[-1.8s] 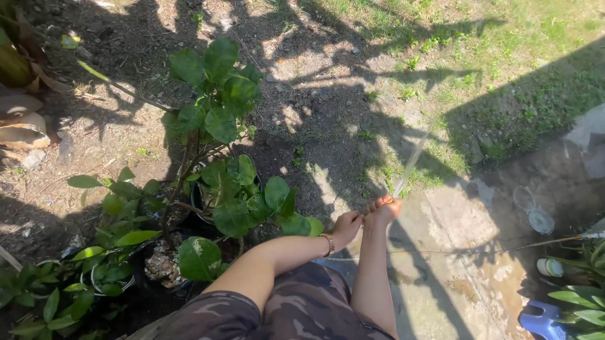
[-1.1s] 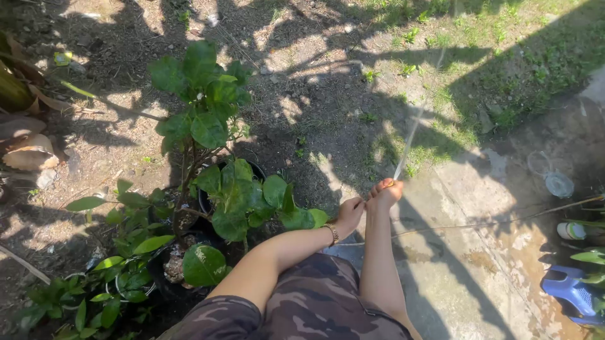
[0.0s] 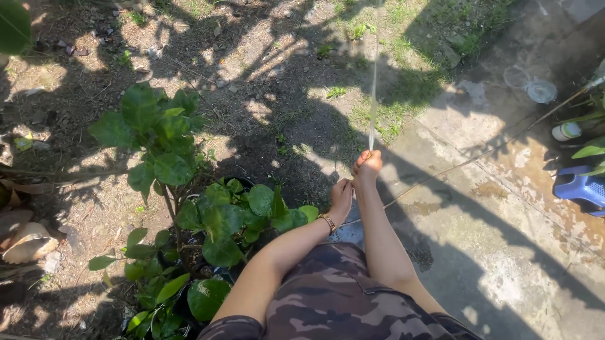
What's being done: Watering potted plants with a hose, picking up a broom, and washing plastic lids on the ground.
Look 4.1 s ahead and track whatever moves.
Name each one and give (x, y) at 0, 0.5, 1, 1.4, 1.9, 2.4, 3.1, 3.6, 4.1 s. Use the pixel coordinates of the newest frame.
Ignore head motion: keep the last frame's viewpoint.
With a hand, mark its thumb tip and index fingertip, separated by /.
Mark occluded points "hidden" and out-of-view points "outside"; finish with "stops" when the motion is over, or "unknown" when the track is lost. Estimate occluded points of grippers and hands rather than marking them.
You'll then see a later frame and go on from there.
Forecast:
brown garden hose: (353, 181) (354, 179) (385, 217) (417, 279) outside outside outside outside outside
left hand: (349, 183)/(354, 191) (355, 187)/(359, 195) (383, 216)/(384, 227) (404, 271)/(398, 281) (447, 338)/outside outside outside outside outside
right hand: (371, 151)/(364, 157) (374, 157)/(362, 163) (416, 201)/(407, 202) (474, 292)/(467, 287) outside outside outside outside outside

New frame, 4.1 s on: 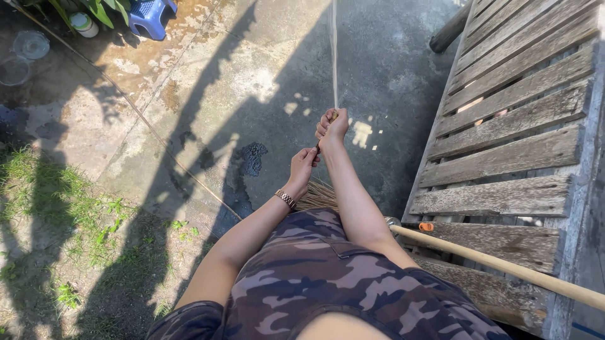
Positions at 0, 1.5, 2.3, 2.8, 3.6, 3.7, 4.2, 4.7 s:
brown garden hose: (318, 149) (321, 156) (325, 161) (327, 163) (325, 158) stops
left hand: (315, 149)/(320, 152) (319, 156)/(324, 158) (323, 161)/(327, 164) stops
right hand: (336, 110)/(331, 118) (339, 119)/(334, 126) (340, 124)/(336, 131) (343, 128)/(338, 133) (347, 124)/(341, 132) stops

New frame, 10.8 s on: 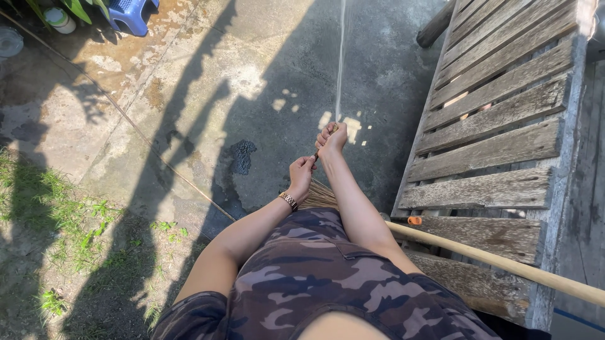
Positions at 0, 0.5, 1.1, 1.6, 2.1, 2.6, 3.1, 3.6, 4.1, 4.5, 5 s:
right hand: (336, 124)/(331, 130) (337, 123)/(334, 129) (335, 123)/(332, 129) (330, 125)/(328, 131) (331, 124)/(328, 130) (331, 124)/(328, 129) (326, 124)/(324, 130) (327, 124)/(326, 129) (324, 125)/(323, 131) stops

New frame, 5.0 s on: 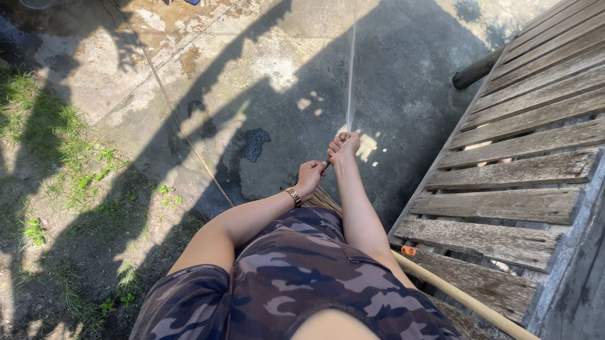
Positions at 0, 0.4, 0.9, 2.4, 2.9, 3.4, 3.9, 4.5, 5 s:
brown garden hose: (327, 163) (321, 169) (313, 170) (282, 159) (278, 152) (276, 135) (280, 128) (146, 73) (34, 46)
left hand: (326, 164)/(327, 168) (321, 169)/(322, 174) (311, 171)/(313, 175) (280, 159)/(283, 160) (275, 153)/(278, 152) (273, 138)/(279, 137) (244, 196)/(242, 195) (122, 45)/(137, 45) (34, 8)/(49, 8)
right hand: (347, 133)/(344, 137) (338, 138)/(336, 142) (329, 141)/(327, 145) (298, 127)/(296, 131) (290, 117)/(288, 122) (281, 98)/(275, 101) (255, 66)/(252, 71) outside/(112, 12) outside

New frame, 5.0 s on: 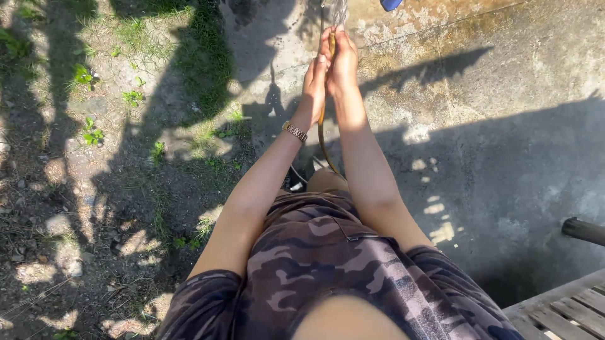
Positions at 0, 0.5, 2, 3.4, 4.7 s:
brown garden hose: (321, 132) (374, 35) outside outside outside
left hand: (330, 80)/(338, 81) outside outside outside outside
right hand: (338, 28)/(323, 35) outside outside outside outside

